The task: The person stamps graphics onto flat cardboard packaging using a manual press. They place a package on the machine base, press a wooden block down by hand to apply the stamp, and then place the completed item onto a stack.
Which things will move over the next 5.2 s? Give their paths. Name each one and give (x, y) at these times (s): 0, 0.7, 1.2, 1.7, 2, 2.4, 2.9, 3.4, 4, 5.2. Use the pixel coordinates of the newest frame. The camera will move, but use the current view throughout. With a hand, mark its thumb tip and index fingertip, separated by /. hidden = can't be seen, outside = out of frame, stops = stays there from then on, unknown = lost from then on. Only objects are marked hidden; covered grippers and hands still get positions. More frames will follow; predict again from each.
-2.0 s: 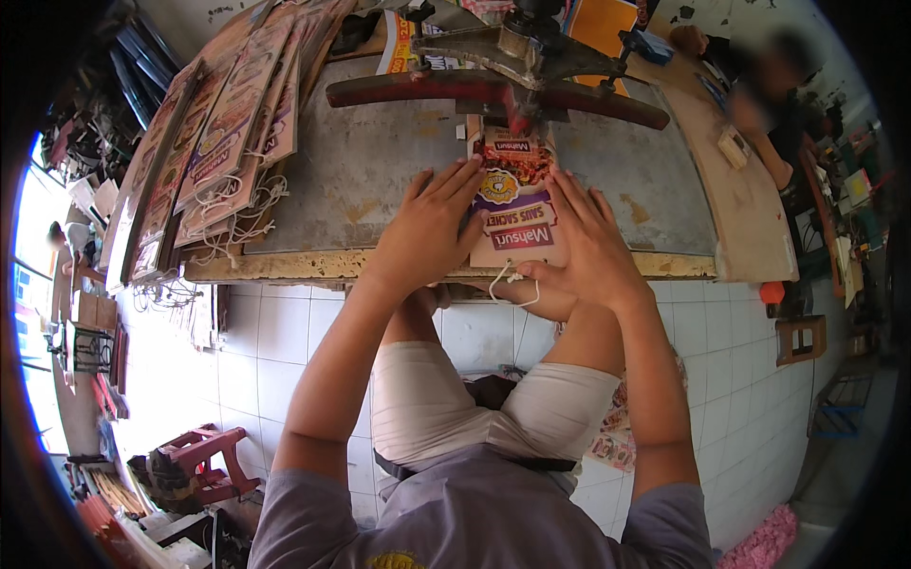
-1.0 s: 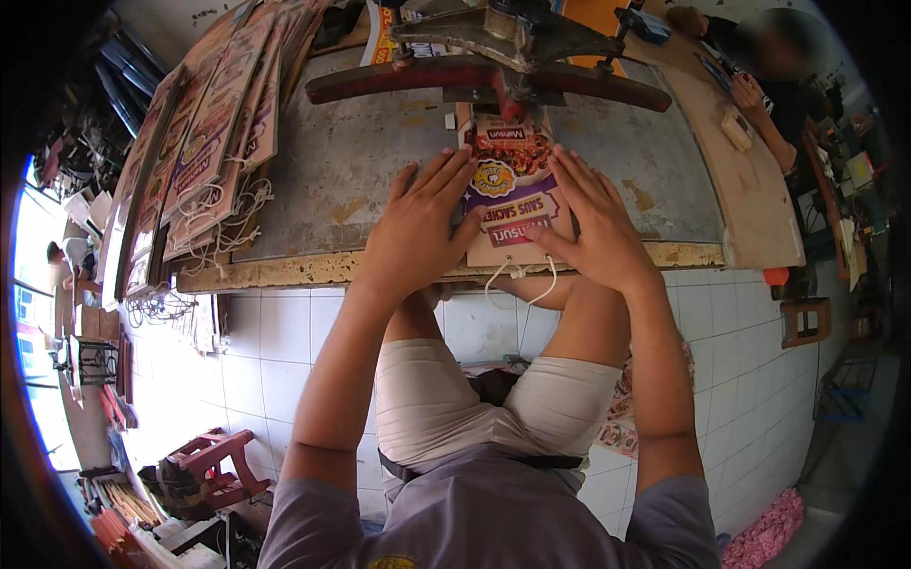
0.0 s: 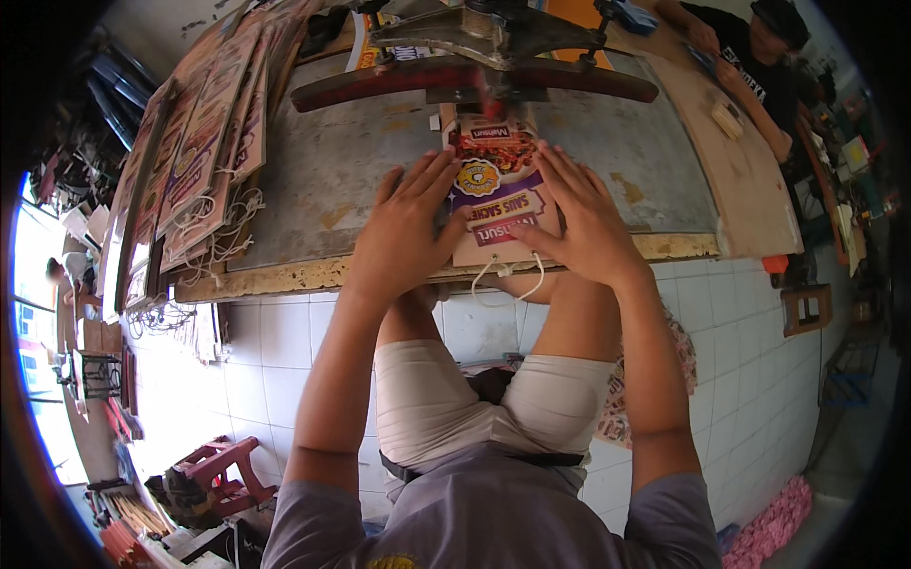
small wooden block: (726, 119) (726, 119) (726, 119) (726, 119) (724, 115) (720, 128) (575, 225) (491, 143) stops
left hand: (459, 211)/(453, 160) (459, 211)/(455, 160) (457, 213)/(451, 162) (460, 227)/(452, 164) (459, 241)/(447, 173) (462, 235)/(450, 171) stops

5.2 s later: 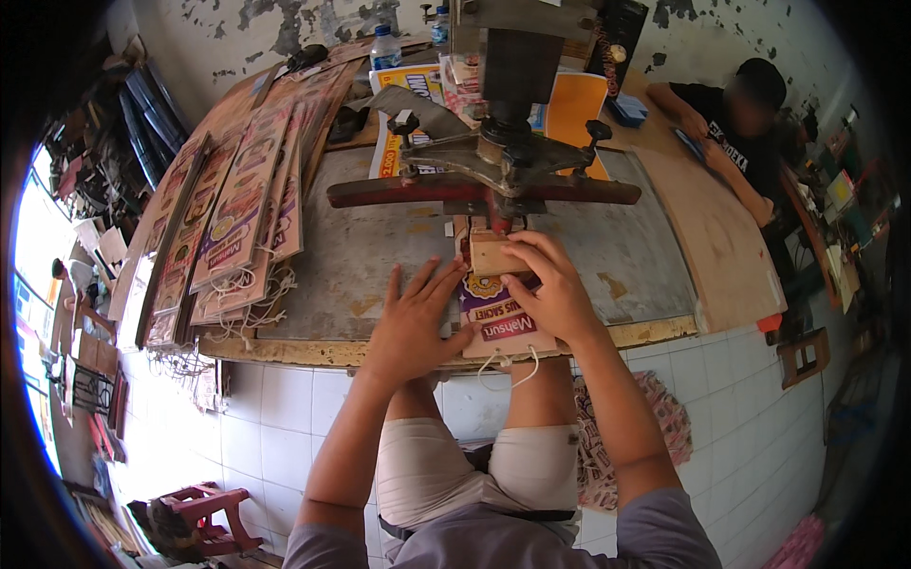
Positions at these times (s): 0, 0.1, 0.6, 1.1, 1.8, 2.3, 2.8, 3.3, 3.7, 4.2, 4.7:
small wooden block: (497, 252) (496, 252) (499, 250) (499, 250) (499, 250) (499, 250) (499, 250) (503, 259) (635, 263) (707, 201) (711, 199)
left hand: (469, 328)/(462, 266) (469, 328)/(460, 265) (463, 328)/(454, 266) (464, 328)/(455, 265) (464, 328)/(455, 266) (464, 328)/(455, 265) (471, 326)/(462, 265) (471, 327)/(474, 276) (399, 395)/(382, 353) (374, 371)/(332, 359) (378, 364)/(324, 364)
right hand: (510, 277)/(509, 251) (525, 266)/(524, 248) (529, 260)/(528, 231) (526, 257)/(525, 228) (529, 244)/(526, 218) (529, 242)/(526, 218) (541, 257)/(536, 229) (520, 285)/(521, 250) (650, 303)/(659, 279) (711, 214)/(716, 205) (715, 215)/(724, 204)

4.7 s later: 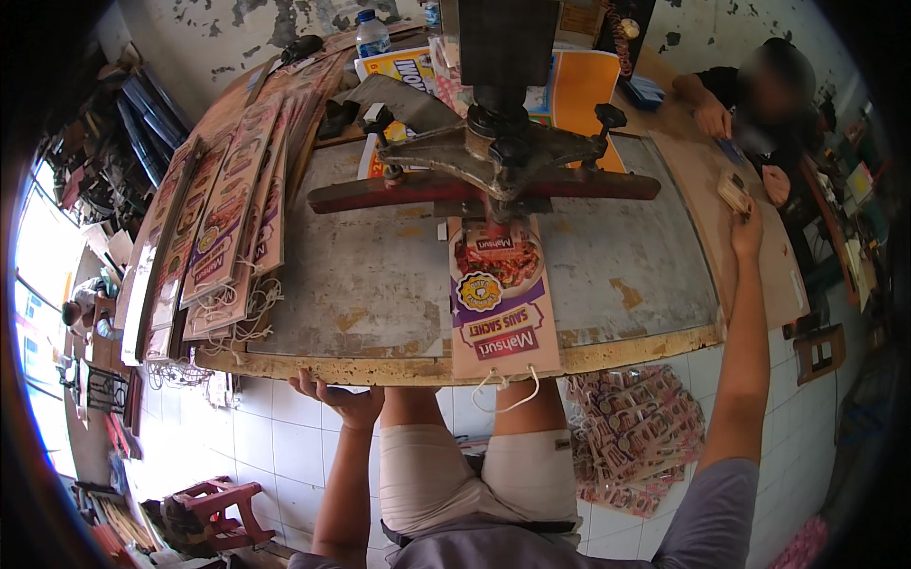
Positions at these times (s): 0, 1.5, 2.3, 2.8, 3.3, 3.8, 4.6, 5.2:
right hand: (738, 208)/(747, 196) (722, 245)/(731, 232) (724, 247)/(731, 234) unknown

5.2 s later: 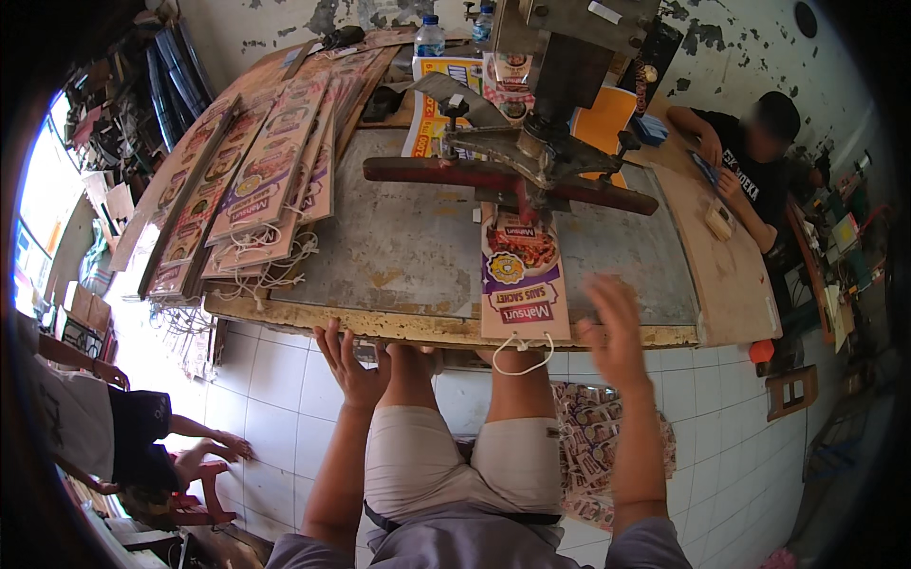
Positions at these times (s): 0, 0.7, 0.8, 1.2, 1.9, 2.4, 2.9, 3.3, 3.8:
long printed Mahsuri cardboard package: (521, 265) (521, 254) (520, 253) (534, 253) (646, 303) (700, 374) (680, 438) (663, 478) (635, 484)
left hand: (374, 345)/(346, 327) (378, 346)/(353, 323) (378, 346)/(354, 320) (377, 346)/(353, 319) (372, 345)/(344, 323) (374, 341)/(343, 324) (377, 346)/(348, 326) (345, 347)/(331, 325) (257, 229)/(252, 205)
right hand: (578, 322)/(589, 283) (510, 344)/(519, 286) (508, 343)/(519, 286) (550, 352)/(542, 301) (722, 416)/(727, 400) (817, 483)/(820, 473) unknown

